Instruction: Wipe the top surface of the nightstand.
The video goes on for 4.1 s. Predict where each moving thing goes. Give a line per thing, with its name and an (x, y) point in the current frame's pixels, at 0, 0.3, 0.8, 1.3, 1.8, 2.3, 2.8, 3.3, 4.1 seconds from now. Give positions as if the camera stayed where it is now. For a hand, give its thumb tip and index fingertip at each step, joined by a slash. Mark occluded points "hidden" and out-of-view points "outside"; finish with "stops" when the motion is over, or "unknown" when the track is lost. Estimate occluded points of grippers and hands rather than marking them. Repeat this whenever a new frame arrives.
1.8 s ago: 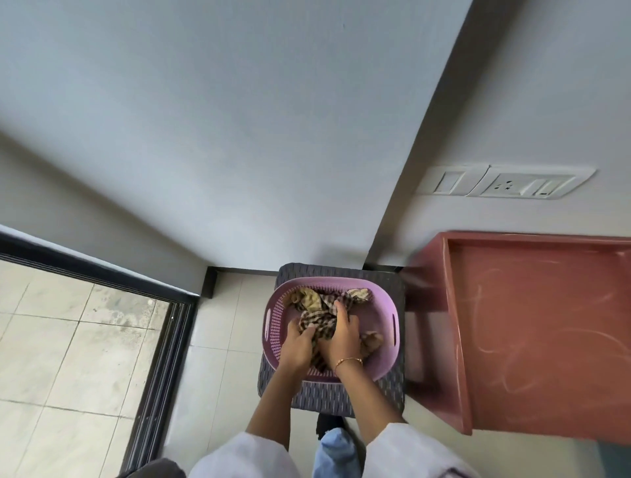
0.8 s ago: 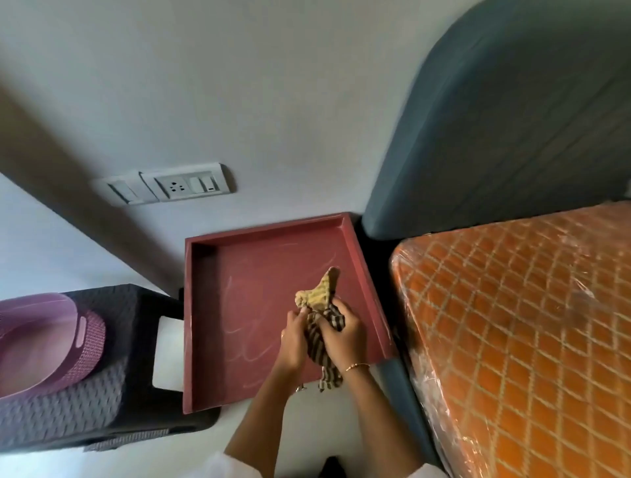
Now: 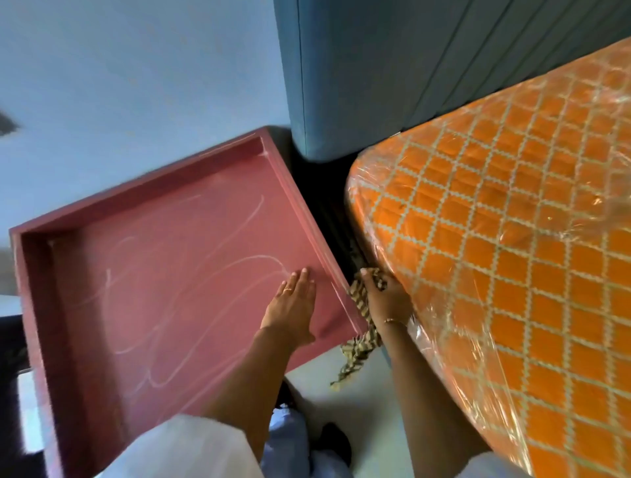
yellow and black checked rag: (362, 315) (361, 299) (357, 295) (364, 302) (352, 277) (340, 253) (329, 240) (319, 223) (291, 157)
left hand: (318, 330)/(312, 267) (315, 323)/(317, 267) (310, 314)/(320, 267) (310, 310)/(320, 269) (295, 268)/(291, 237) (267, 275)/(263, 202) (264, 272)/(262, 201) (270, 230)/(264, 199) (248, 217)/(242, 167)
right hand: (364, 267)/(368, 273) (341, 296)/(368, 275) (336, 291)/(362, 262) (333, 302)/(362, 276) (323, 267)/(349, 248) (317, 248)/(341, 232) (311, 226)/(334, 217) (304, 232)/(316, 210) (277, 176)/(273, 177)

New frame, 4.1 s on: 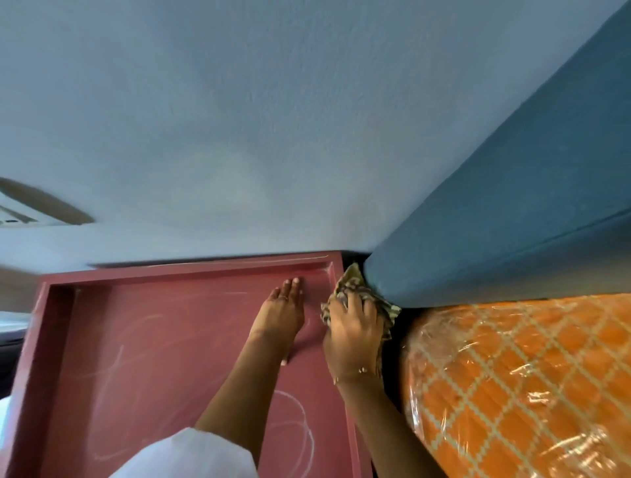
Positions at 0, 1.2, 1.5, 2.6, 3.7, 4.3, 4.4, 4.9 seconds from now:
yellow and black checked rag: (357, 298) (333, 296) (341, 291) (255, 286) (130, 292) (87, 298) (89, 303) (59, 312)
left hand: (286, 335)/(299, 277) (253, 314)/(242, 268) (253, 329)/(244, 267) (165, 342)/(165, 271) (85, 327)/(53, 266) (33, 341)/(3, 284) (21, 348)/(7, 289) (10, 363)/(9, 298)
right hand: (336, 320)/(330, 315) (273, 282)/(301, 252) (294, 290)/(317, 249) (209, 297)/(235, 249) (92, 323)/(100, 262) (67, 326)/(53, 270) (63, 318)/(53, 263) (30, 320)/(42, 296)

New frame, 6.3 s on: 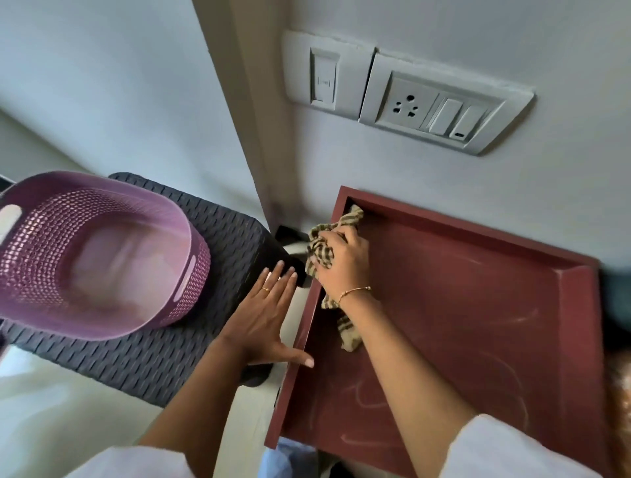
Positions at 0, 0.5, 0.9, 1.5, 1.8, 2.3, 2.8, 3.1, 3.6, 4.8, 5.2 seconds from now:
yellow and black checked rag: (328, 258) (327, 324) (310, 392) (303, 400) (288, 427) (285, 433) (520, 364) (523, 351) (535, 335) (527, 305) (500, 303)
left hand: (323, 357)/(293, 277) (311, 433)/(279, 320) (296, 447)/(273, 343) (289, 461)/(258, 356) (282, 454)/(272, 356) (284, 467)/(268, 371) (398, 377)/(398, 304) (428, 320)/(432, 253) (430, 325)/(439, 249) stops
right hand: (318, 265)/(321, 241) (307, 298)/(306, 278) (300, 396)/(293, 372) (294, 374)/(293, 353) (279, 432)/(277, 410) (278, 437)/(277, 409) (499, 350)/(518, 334) (520, 314)/(548, 309) (507, 324)/(524, 300) (518, 280)/(519, 270) (472, 282)/(465, 264)

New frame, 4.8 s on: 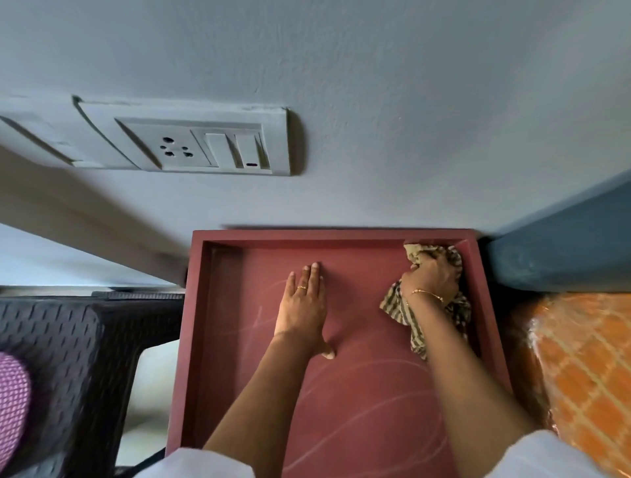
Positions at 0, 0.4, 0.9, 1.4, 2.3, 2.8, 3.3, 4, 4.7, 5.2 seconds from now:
yellow and black checked rag: (426, 294) (398, 302) (409, 298) (392, 301) (312, 318) (305, 314) (325, 304) (432, 318) (454, 392) (437, 376)
left hand: (336, 346)/(321, 263) (335, 345)/(322, 263) (338, 343)/(325, 262) (242, 308)/(219, 264) (212, 307)/(199, 262) (217, 304)/(200, 261) (218, 305)/(202, 263) (366, 358)/(352, 301) (391, 371)/(382, 307) (380, 378)/(361, 317)
right hand: (411, 270)/(412, 258) (367, 288)/(357, 271) (382, 274)/(378, 258) (350, 266)/(351, 262) (261, 318)/(254, 315) (249, 301)/(243, 300) (275, 293)/(270, 287) (414, 305)/(412, 297) (439, 398)/(438, 365) (420, 367)/(416, 367)

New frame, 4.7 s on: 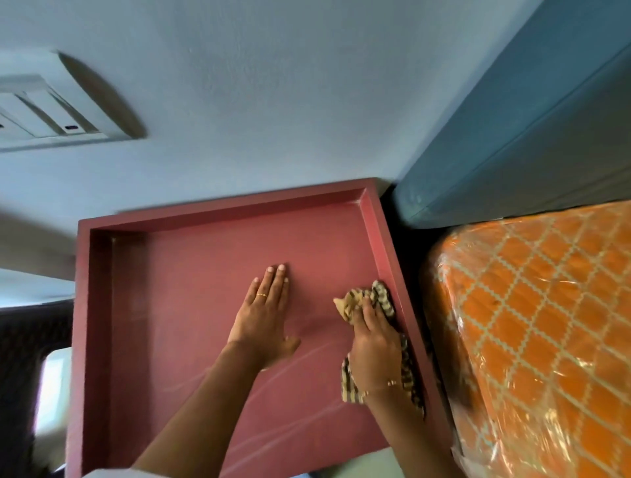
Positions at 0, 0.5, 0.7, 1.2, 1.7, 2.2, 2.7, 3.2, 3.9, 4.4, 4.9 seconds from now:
yellow and black checked rag: (375, 335) (353, 323) (365, 355) (342, 355) (327, 362) (308, 338) (289, 333) (255, 312) (211, 320) (208, 326) (203, 315)
left hand: (305, 325)/(288, 266) (294, 334)/(275, 281) (271, 354)/(249, 307) (252, 386)/(227, 330) (246, 390)/(230, 314) (174, 365)/(170, 320) (155, 358)/(125, 313) (131, 354)/(109, 306) (117, 356)/(97, 304) stops
right hand: (363, 344)/(357, 313) (338, 317)/(332, 318) (350, 333)/(345, 319) (328, 333)/(322, 327) (307, 333)/(302, 327) (281, 320)/(280, 312) (260, 310)/(257, 303) (226, 299)/(222, 288) (161, 332)/(147, 330) (157, 342)/(143, 341) (141, 336)/(140, 341)

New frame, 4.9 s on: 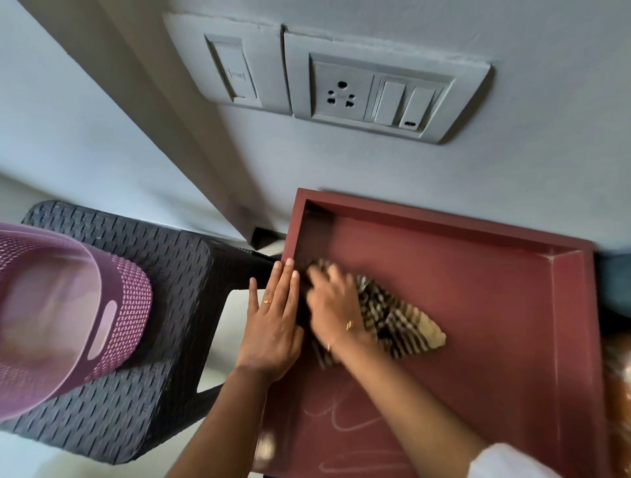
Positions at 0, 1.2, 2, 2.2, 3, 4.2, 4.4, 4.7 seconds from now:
yellow and black checked rag: (375, 313) outside outside outside (484, 449) outside (437, 430) (434, 460)
left hand: (294, 324)/(294, 269) outside/(390, 414) outside/(436, 417) outside/(439, 413) outside/(443, 410) (316, 390)/(297, 348) (289, 386)/(282, 331) (290, 388)/(284, 326)
right hand: (315, 310)/(311, 313) (522, 462)/(522, 433) (495, 466)/(493, 460) (487, 460)/(486, 449) (469, 430)/(475, 405) (425, 443)/(416, 431) (413, 384)/(408, 372) (404, 426)/(388, 416)

